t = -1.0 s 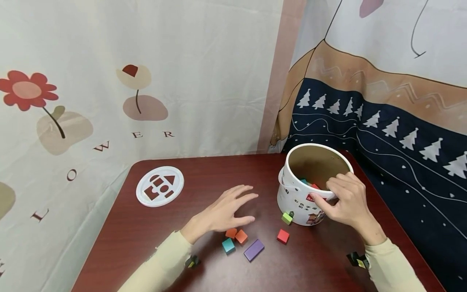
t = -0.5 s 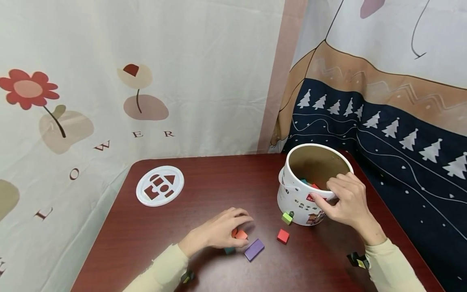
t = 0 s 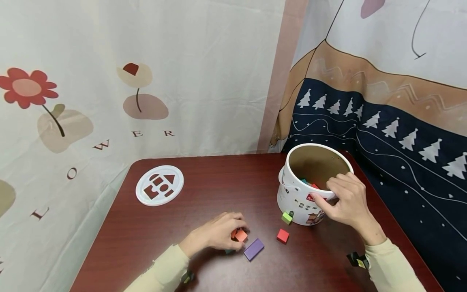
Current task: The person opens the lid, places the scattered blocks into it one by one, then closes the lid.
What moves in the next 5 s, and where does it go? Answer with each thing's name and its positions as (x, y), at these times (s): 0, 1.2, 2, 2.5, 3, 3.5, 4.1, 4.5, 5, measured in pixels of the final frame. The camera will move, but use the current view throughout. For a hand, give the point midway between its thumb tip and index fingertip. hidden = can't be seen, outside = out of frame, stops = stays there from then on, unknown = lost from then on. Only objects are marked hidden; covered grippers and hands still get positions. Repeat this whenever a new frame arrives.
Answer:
orange cube block: (242, 236) (243, 224) (258, 190) (277, 169) (298, 161) (311, 161) hidden hidden hidden
left hand: (239, 239) (239, 227) (254, 194) (275, 172) (296, 163) (309, 163) (318, 158) (315, 157) (291, 157)

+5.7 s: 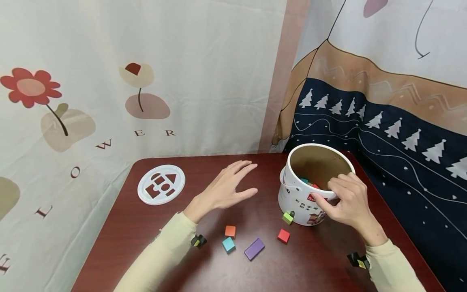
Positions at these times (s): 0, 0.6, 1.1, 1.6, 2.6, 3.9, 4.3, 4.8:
orange cube block: (231, 231) (231, 231) (230, 231) (230, 231) (231, 218) (282, 163) (304, 161) (316, 163)
left hand: (250, 178) (234, 217) (230, 235) (227, 235) (228, 220) (279, 164) (302, 161) (315, 162)

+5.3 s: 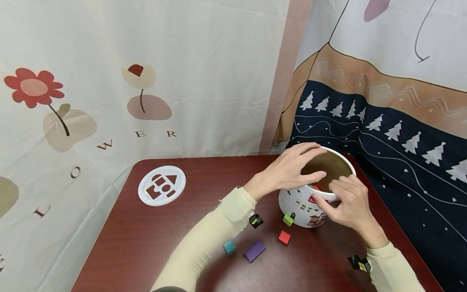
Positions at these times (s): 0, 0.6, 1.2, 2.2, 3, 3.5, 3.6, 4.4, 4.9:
teal cube block: (230, 247) (230, 247) (230, 247) (230, 247) (229, 245) (231, 233) (233, 228) (260, 196) (281, 175)
left hand: (319, 164) (303, 165) (258, 178) (233, 241) (227, 249) (229, 234) (231, 229) (257, 198) (280, 178)

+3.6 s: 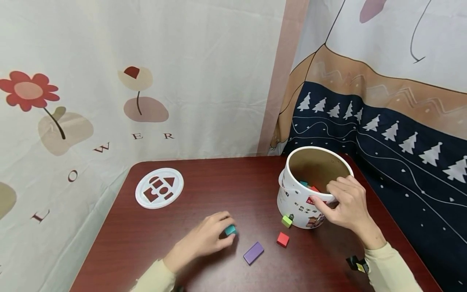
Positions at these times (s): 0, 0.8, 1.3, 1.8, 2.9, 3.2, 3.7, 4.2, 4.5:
teal cube block: (231, 230) (257, 198) (278, 177) (305, 166) hidden hidden hidden hidden hidden
left hand: (229, 232) (254, 199) (277, 180) (304, 168) (322, 169) (318, 169) (293, 170) (255, 184) (248, 201)

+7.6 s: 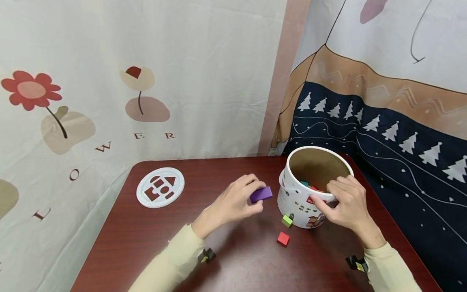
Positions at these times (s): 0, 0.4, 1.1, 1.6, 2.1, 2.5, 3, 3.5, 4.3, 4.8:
purple rectangular block: (261, 194) (279, 175) (310, 161) (316, 161) hidden hidden hidden hidden hidden hidden
left hand: (256, 196) (275, 175) (307, 162) (314, 163) (319, 161) (320, 161) (309, 169) (274, 188) (281, 241) (281, 245)

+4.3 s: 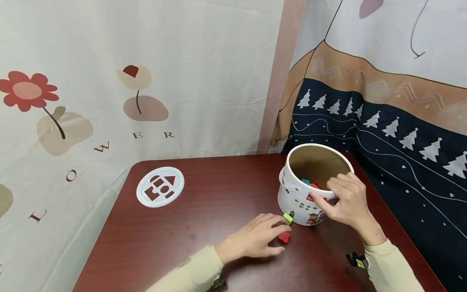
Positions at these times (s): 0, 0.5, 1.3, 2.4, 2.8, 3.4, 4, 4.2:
red cube block: (284, 237) (284, 237) (282, 241) (271, 202) (274, 179) (289, 158) (312, 158) (318, 160)
left hand: (281, 239) (282, 242) (278, 244) (267, 205) (272, 181) (287, 161) (311, 160) (317, 162)

